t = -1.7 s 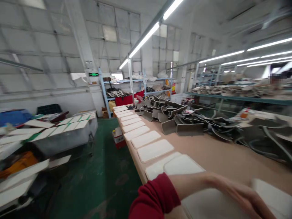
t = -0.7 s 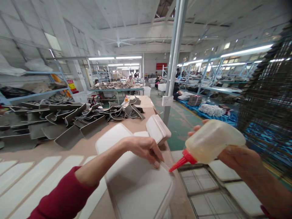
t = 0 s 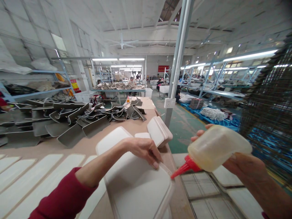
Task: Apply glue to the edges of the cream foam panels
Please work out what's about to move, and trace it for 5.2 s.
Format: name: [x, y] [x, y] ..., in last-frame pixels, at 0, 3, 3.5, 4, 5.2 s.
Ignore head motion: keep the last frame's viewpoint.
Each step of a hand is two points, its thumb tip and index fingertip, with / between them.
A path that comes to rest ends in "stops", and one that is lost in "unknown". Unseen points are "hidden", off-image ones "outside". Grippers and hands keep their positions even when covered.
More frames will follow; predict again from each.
glue squeeze bottle with red nozzle: [214, 149] hidden hidden [232, 170] [212, 147]
cream foam panel: [138, 187] [131, 176] [132, 171] [133, 172] [142, 173]
left hand: [161, 173]/[164, 170] [149, 149]/[148, 153] [147, 144]/[145, 148] [145, 135]/[143, 138] [142, 140]/[142, 143]

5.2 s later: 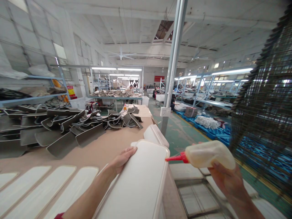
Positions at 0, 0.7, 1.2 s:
glue squeeze bottle with red nozzle: [206, 156] [204, 159] [203, 167]
right hand: [210, 159]/[215, 143] [208, 160]/[210, 145] [206, 169]/[208, 149]

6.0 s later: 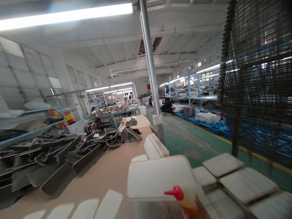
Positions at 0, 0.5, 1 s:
glue squeeze bottle with red nozzle: [189, 193] [205, 184] [229, 170]
cream foam panel: hidden [158, 188] [139, 193]

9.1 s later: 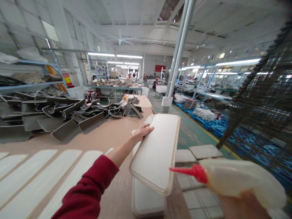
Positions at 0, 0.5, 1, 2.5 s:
glue squeeze bottle with red nozzle: [237, 181] [219, 150] [204, 179] hidden
cream foam panel: [157, 151] [157, 159] stops
left hand: [156, 128]/[153, 125] [160, 131]/[162, 130] [154, 137]/[160, 130] [154, 139]/[162, 133]
right hand: [234, 176]/[226, 164] [225, 152]/[235, 144] [209, 183]/[213, 166] unknown

